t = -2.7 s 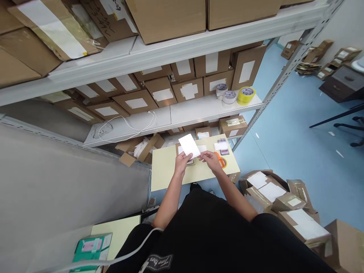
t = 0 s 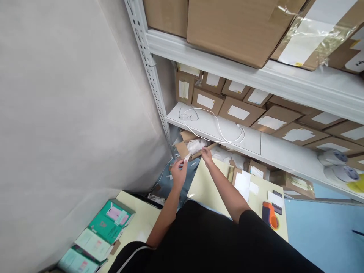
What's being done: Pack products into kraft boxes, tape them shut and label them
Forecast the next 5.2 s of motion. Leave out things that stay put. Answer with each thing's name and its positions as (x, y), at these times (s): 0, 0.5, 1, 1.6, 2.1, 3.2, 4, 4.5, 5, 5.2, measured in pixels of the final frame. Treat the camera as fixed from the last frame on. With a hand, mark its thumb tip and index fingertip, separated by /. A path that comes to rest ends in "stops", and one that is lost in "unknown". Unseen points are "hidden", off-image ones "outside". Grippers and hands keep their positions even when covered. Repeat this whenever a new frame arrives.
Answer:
white shipping label: (197, 154) (231, 168) (240, 180) (236, 183) (237, 181) (248, 180) outside outside outside outside
small taped kraft box: (241, 183) (241, 183) (241, 183) (241, 183) (241, 180) (248, 179) outside outside outside outside
left hand: (187, 161)/(187, 161) (227, 184)/(225, 175) (238, 185)/(233, 184) (231, 187)/(230, 187) (235, 187)/(234, 180) (241, 186)/(238, 176) unknown

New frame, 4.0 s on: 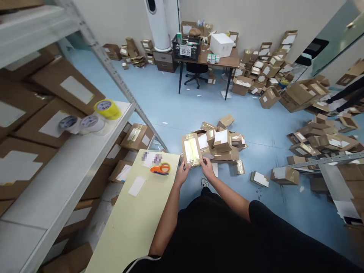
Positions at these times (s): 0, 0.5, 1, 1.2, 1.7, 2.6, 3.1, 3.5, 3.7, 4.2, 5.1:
white shipping label: (192, 149) (220, 133) (232, 129) (225, 130) (207, 134) (236, 134) (271, 134) (274, 135) (269, 136) hidden hidden
small taped kraft box: (192, 150) (220, 133) (232, 130) (225, 130) (207, 135) (236, 135) (271, 135) (274, 136) (270, 138) hidden hidden
right hand: (200, 161)/(199, 157) (227, 142)/(226, 141) (238, 138)/(236, 137) (232, 138)/(230, 138) (213, 142)/(213, 141) (240, 144)/(241, 143) (275, 144)/(273, 143) (279, 144)/(276, 142) (277, 145)/(276, 144) (265, 131)/(264, 128) (169, 162)/(166, 156)

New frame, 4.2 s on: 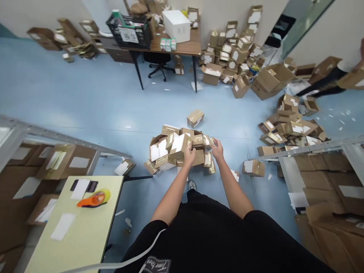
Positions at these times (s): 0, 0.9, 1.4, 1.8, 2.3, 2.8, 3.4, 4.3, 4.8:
orange and blue tape dispenser: (94, 199) (94, 199) (92, 208) (104, 200) (97, 200) (33, 217) outside (9, 232) (22, 234)
left hand: (195, 148)/(190, 142) (53, 235)/(49, 228) (63, 253)/(62, 248) (63, 260)/(66, 255) (54, 252)/(61, 246) outside outside outside outside
right hand: (210, 144)/(212, 138) (68, 215)/(71, 203) (85, 214)/(87, 213) (100, 210)/(102, 203) (98, 205)/(97, 200) (13, 236)/(29, 222) outside outside (2, 253)/outside

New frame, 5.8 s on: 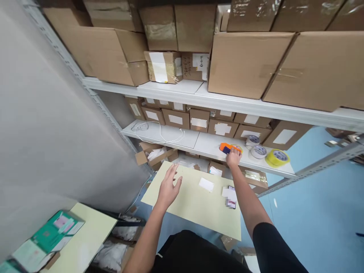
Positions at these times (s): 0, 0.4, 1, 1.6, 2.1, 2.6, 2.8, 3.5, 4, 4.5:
green product box with pink picture: (65, 223) (65, 223) (65, 223) (65, 223) (93, 235) (93, 223) (104, 210) (183, 186) stops
left hand: (180, 177)/(179, 164) (172, 181)/(172, 171) (102, 210)/(101, 200) (83, 229)/(80, 223) (84, 245)/(82, 240) (89, 233)/(82, 229) (100, 219)/(91, 214) (178, 180)/(173, 173) (185, 187)/(184, 176) (183, 179)/(186, 175)
right hand: (228, 153)/(231, 147) (202, 163)/(204, 154) (127, 197)/(130, 187) (68, 234)/(68, 224) (83, 236)/(88, 232) (85, 227)/(85, 221) (100, 213)/(99, 205) (183, 187)/(185, 176) (185, 191)/(189, 181) (183, 191)/(187, 182)

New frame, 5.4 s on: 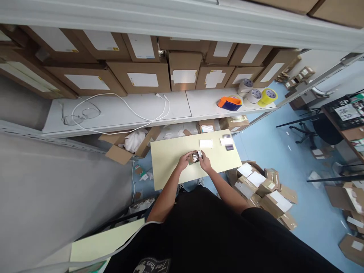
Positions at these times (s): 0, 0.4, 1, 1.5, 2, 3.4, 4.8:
green product box with pink picture: (195, 157) (196, 158) (194, 159) (193, 158) hidden (217, 169) (196, 160)
white cylindrical bottle with silver top: hidden hidden (194, 157) (197, 152) (206, 148) (214, 141) (196, 152)
left hand: (192, 158)/(194, 152) (196, 164)/(194, 152) stops
right hand: (199, 157)/(200, 151) (203, 158)/(202, 151) (194, 163)/(196, 157) (198, 152)/(201, 145) (208, 142)/(210, 135) (220, 159)/(223, 129) (204, 156)/(203, 153)

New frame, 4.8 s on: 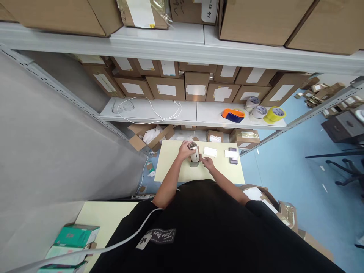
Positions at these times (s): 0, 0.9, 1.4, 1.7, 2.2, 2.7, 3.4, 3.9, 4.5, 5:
green product box with pink picture: (195, 162) (193, 159) (194, 158) (194, 158) (195, 159) (194, 159) (192, 159) (192, 159) (194, 160) (179, 151)
white cylindrical bottle with silver top: (194, 152) (193, 159) hidden hidden hidden hidden hidden hidden hidden hidden
left hand: (195, 151)/(193, 143) (190, 155)/(188, 152) (194, 161)/(191, 157) (194, 161)/(192, 154) (194, 162)/(193, 153) (190, 159)/(192, 154) (192, 160)/(191, 153) (192, 163)/(192, 157) (192, 162)/(193, 157) (178, 151)/(175, 148)
right hand: (201, 159)/(202, 157) (200, 161)/(201, 162) (197, 163)/(199, 160) (196, 162)/(199, 159) (197, 163)/(199, 161) (194, 164)/(194, 161) (196, 155)/(194, 159) (194, 159)/(197, 160) (195, 160)/(198, 160) (179, 151)/(181, 151)

